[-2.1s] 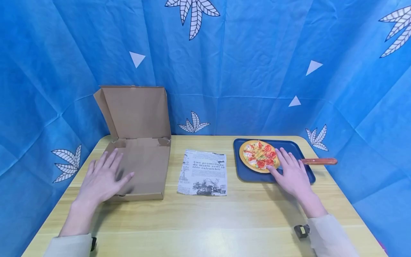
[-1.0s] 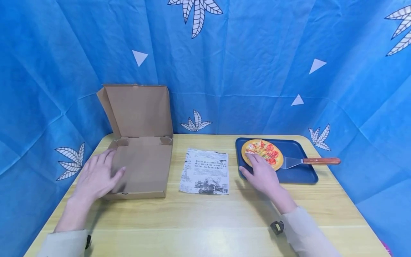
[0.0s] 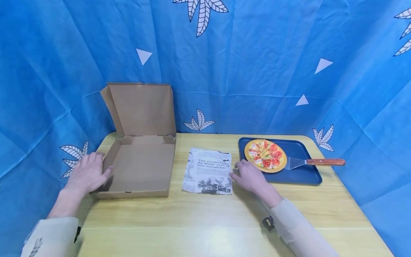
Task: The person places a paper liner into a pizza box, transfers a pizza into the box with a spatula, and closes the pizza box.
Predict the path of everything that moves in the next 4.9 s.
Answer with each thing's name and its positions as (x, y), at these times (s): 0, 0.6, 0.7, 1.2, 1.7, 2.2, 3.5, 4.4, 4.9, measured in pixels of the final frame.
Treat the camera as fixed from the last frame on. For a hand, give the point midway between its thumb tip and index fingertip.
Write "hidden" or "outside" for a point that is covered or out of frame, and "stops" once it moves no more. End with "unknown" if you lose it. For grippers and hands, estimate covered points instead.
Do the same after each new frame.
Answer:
newsprint paper liner: (208, 171) (208, 171) (208, 171) (207, 171) (205, 178) (205, 178) (202, 173) (186, 152) (170, 152)
right hand: (230, 171) (227, 175) (227, 173) (223, 173) (222, 174) (224, 172) (221, 164) (207, 153) (192, 156)

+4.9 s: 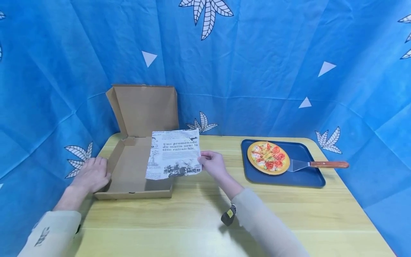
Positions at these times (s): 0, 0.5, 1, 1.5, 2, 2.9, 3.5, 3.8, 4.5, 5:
newsprint paper liner: (174, 153) (163, 155) (156, 157) (152, 160) (145, 165) (139, 168) stops
right hand: (195, 157) (184, 158) (175, 158) (166, 160) (160, 162) (151, 167) (151, 166) (152, 166) (158, 160) (162, 154)

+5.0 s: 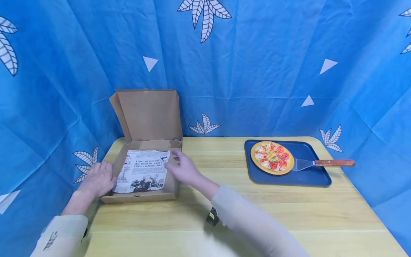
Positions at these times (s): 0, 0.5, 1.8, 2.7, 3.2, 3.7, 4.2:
right hand: (165, 157) (175, 154) (221, 151) (252, 150) (272, 152) (288, 154) (301, 157)

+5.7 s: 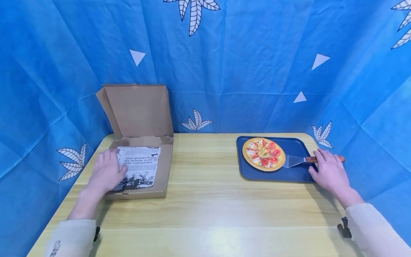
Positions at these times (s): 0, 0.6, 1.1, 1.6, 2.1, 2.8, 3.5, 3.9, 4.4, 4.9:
left hand: (117, 157) (142, 152) (161, 150) (180, 148) (204, 149) (228, 152) (237, 158) (238, 161) stops

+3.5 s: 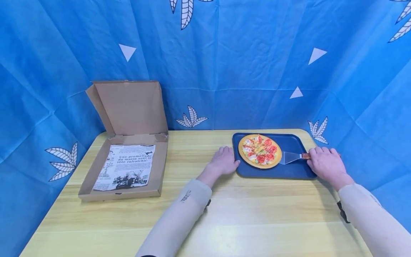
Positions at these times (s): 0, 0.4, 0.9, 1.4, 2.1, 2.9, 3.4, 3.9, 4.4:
metal spatula with wooden handle: (305, 156) (305, 156) (304, 155) (301, 154) (296, 154) (296, 154) (298, 155) (299, 156) (302, 154)
right hand: (309, 160) (309, 159) (308, 158) (304, 157) (299, 156) (300, 157) (302, 158) (304, 159) (307, 158)

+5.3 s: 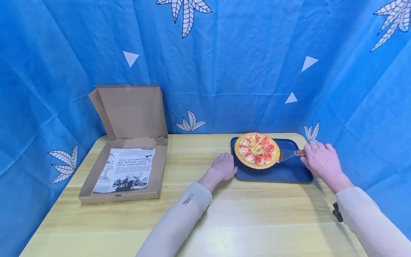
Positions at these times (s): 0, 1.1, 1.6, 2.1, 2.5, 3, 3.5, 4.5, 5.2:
toy pizza: (257, 150) (245, 148) (236, 148) (224, 148) (215, 149) (205, 151) (196, 153) (176, 155) (162, 155)
metal spatula with wooden handle: (300, 153) (288, 149) (278, 148) (267, 147) (256, 148) (247, 149) (239, 150) (220, 148) (206, 146)
left hand: (232, 163) (221, 160) (204, 157) (183, 153) (170, 153) (154, 152) (130, 145) (99, 157) (95, 168)
right hand: (305, 156) (292, 153) (282, 151) (270, 150) (260, 151) (250, 152) (241, 153) (223, 150) (210, 146)

